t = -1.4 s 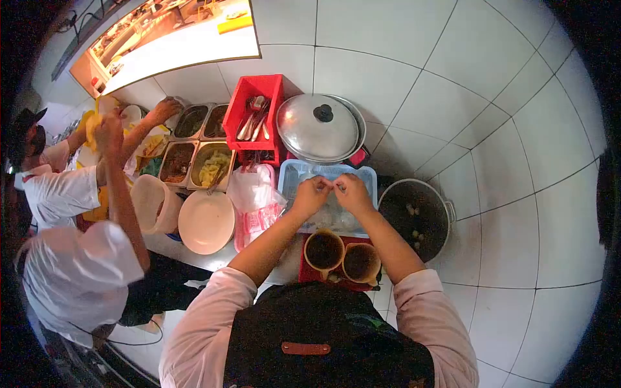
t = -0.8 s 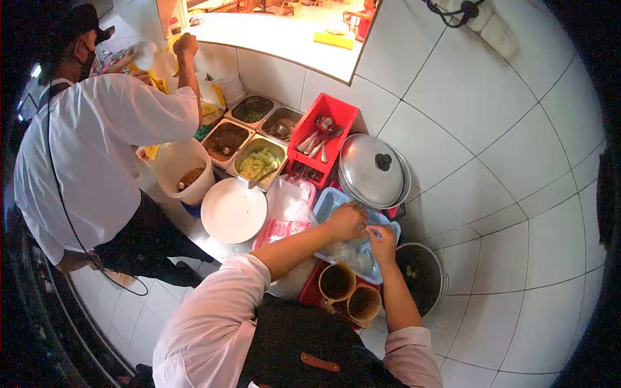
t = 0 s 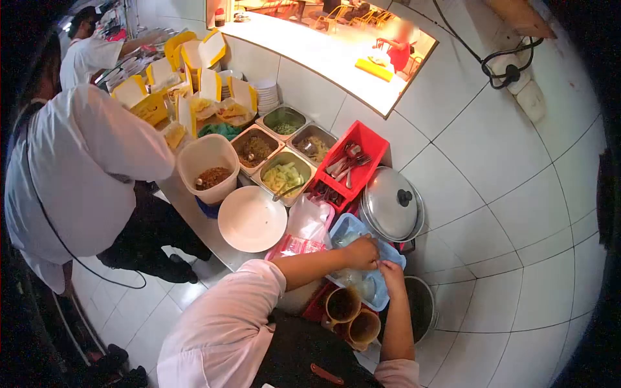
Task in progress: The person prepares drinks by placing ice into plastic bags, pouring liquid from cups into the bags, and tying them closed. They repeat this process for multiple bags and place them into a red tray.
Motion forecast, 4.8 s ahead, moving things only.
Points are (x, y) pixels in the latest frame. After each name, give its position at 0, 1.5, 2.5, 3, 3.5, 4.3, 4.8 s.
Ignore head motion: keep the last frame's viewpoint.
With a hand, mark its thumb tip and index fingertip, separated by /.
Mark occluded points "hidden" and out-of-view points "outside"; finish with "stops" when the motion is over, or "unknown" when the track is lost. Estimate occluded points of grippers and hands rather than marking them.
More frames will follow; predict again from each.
small clear plastic bag: hidden hidden hidden hidden (376, 260) (399, 347) (383, 361)
left hand: (375, 266)/(369, 260) (384, 263)/(376, 258) (295, 285)/(305, 281) (305, 256)/(314, 242) (310, 262)/(317, 249) (311, 291)/(309, 282) (328, 354)/(331, 347)
right hand: (378, 262)/(376, 265) (373, 259)/(379, 247) (388, 335)/(370, 326) (344, 287)/(343, 282) (396, 267)/(396, 266) (413, 334)/(414, 330) (397, 345)/(396, 341)

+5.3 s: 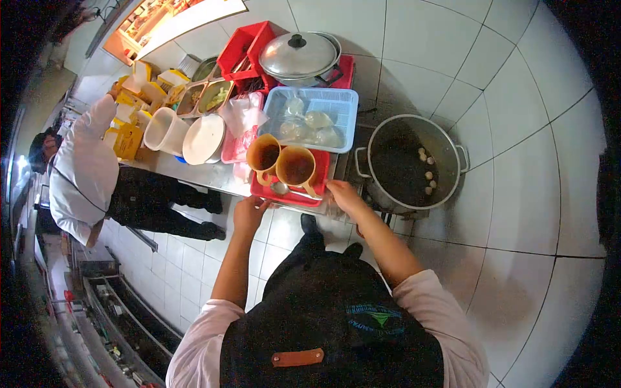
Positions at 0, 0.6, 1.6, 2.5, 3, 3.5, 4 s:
small clear plastic bag: (332, 202) (308, 220) (198, 204) (306, 219) (330, 219) (311, 174) (264, 174)
left hand: (270, 203)/(261, 204) (290, 210)/(304, 205) (201, 203)/(194, 205) (295, 199)/(301, 191) (324, 216)/(319, 198) (305, 190)/(298, 187) (259, 175)/(258, 166)
right hand: (326, 180)/(322, 186) (307, 202)/(305, 178) (195, 210)/(201, 208) (320, 211)/(318, 199) (330, 224)/(336, 200) (316, 188)/(322, 181) (279, 171)/(284, 160)

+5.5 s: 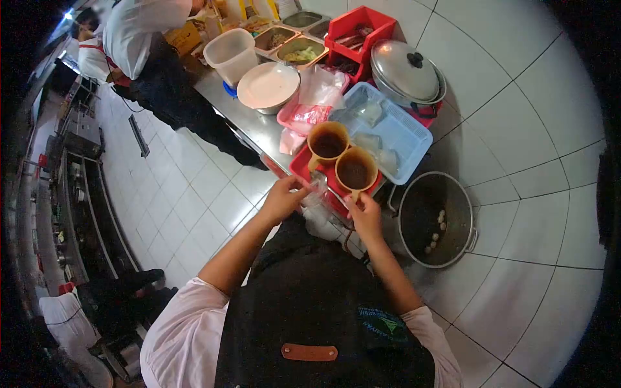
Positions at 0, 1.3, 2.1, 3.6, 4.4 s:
small clear plastic bag: (315, 194) (355, 192) (356, 195) (352, 198) (343, 195)
yellow plastic jug: (356, 171) (379, 201) (377, 202) (371, 203) (363, 164)
left hand: (310, 188)/(307, 189) (357, 188)/(354, 188) (359, 185)/(354, 186) (352, 186)/(354, 187) (341, 184)/(339, 183)
right hand: (345, 199)/(348, 199) (397, 200)/(406, 212) (388, 195)/(402, 208) (379, 190)/(394, 204) (379, 180)/(371, 189)

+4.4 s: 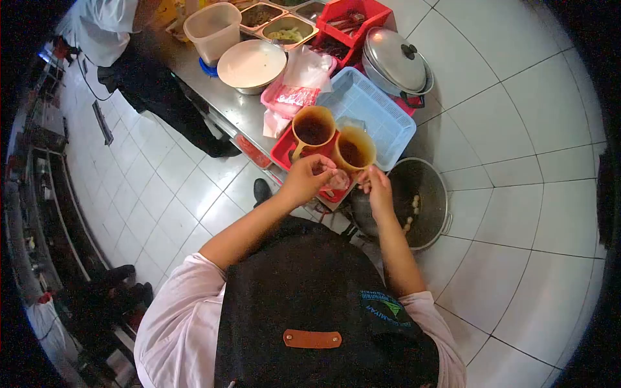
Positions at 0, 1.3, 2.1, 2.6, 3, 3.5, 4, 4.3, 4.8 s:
small clear plastic bag: (337, 181) (251, 107) (248, 98) (246, 93) (233, 105) (250, 94) (226, 114) (216, 102) (237, 96)
left hand: (336, 171)/(333, 169) (245, 111)/(243, 107) (240, 96)/(245, 91) (246, 95)/(246, 93) (242, 118)/(255, 106) (234, 103)/(239, 101) (214, 121)/(222, 118) (206, 109)/(211, 112) (232, 102)/(240, 92)
right hand: (371, 167)/(361, 176) (258, 110)/(260, 106) (256, 101)/(257, 96) (246, 105)/(252, 95) (225, 85)/(228, 82) (260, 95)/(269, 82) (229, 125)/(231, 129) (220, 103)/(221, 106) (239, 92)/(242, 89)

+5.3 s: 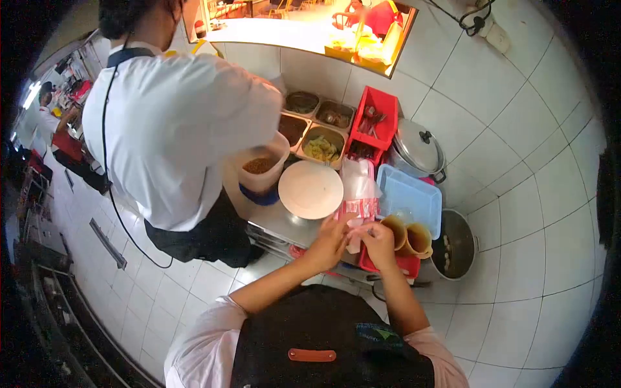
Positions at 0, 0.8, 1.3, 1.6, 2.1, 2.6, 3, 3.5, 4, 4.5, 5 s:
small clear plastic bag: (353, 233) (348, 237) (340, 235) (337, 233) (343, 233) (343, 233) (345, 234) (339, 232) (337, 239) (342, 243) (347, 243)
left hand: (349, 237)/(352, 215) (349, 244)/(336, 218) (338, 247)/(341, 228) (330, 241)/(335, 229) (342, 236)/(340, 230) (341, 231)/(340, 227) (341, 231)/(343, 231) (338, 232)/(337, 229) (334, 233)/(337, 230) (337, 241)/(337, 235) (345, 241)/(340, 236)
right hand: (357, 231)/(356, 231) (344, 241)/(341, 230) (338, 233)/(338, 227) (339, 235)/(341, 231) (344, 237)/(345, 234) (346, 235)/(348, 230) (347, 234)/(351, 221) (341, 228)/(343, 226) (342, 233)/(343, 230) (343, 237)/(343, 234) (347, 236)/(346, 238)

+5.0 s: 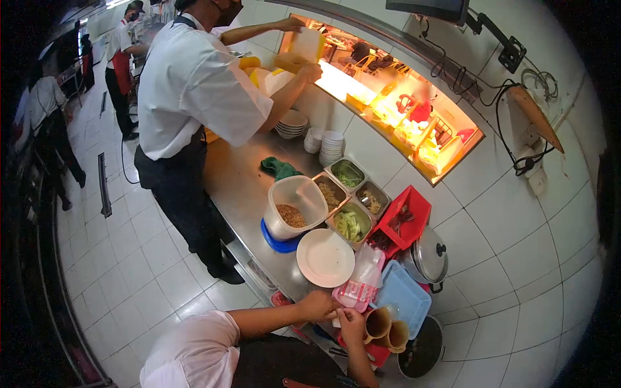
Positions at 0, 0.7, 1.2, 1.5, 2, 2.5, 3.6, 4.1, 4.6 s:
small clear plastic bag: (337, 316) (341, 314) (350, 297) (359, 302) (383, 295) hidden hidden hidden (386, 288)
red-printed packet of plastic bags: (359, 290) (359, 290) (359, 290) (359, 290) (359, 290) (363, 287) (349, 311) (333, 306) (331, 316)
left hand: (336, 314)/(333, 308) (342, 306)/(341, 305) (349, 295)/(346, 296) (358, 297)/(353, 301) (332, 308)/(333, 304) (331, 321)/(338, 311) (324, 329)/(346, 328) (308, 323)/(332, 317) (313, 332)/(344, 321)
right hand: (339, 311)/(338, 312) (344, 303)/(344, 300) (340, 300)/(346, 291) (352, 302)/(357, 292) (391, 292)/(392, 294) (376, 286)/(379, 285) (360, 315)/(367, 307) (349, 308)/(353, 303) (352, 322)/(352, 317)

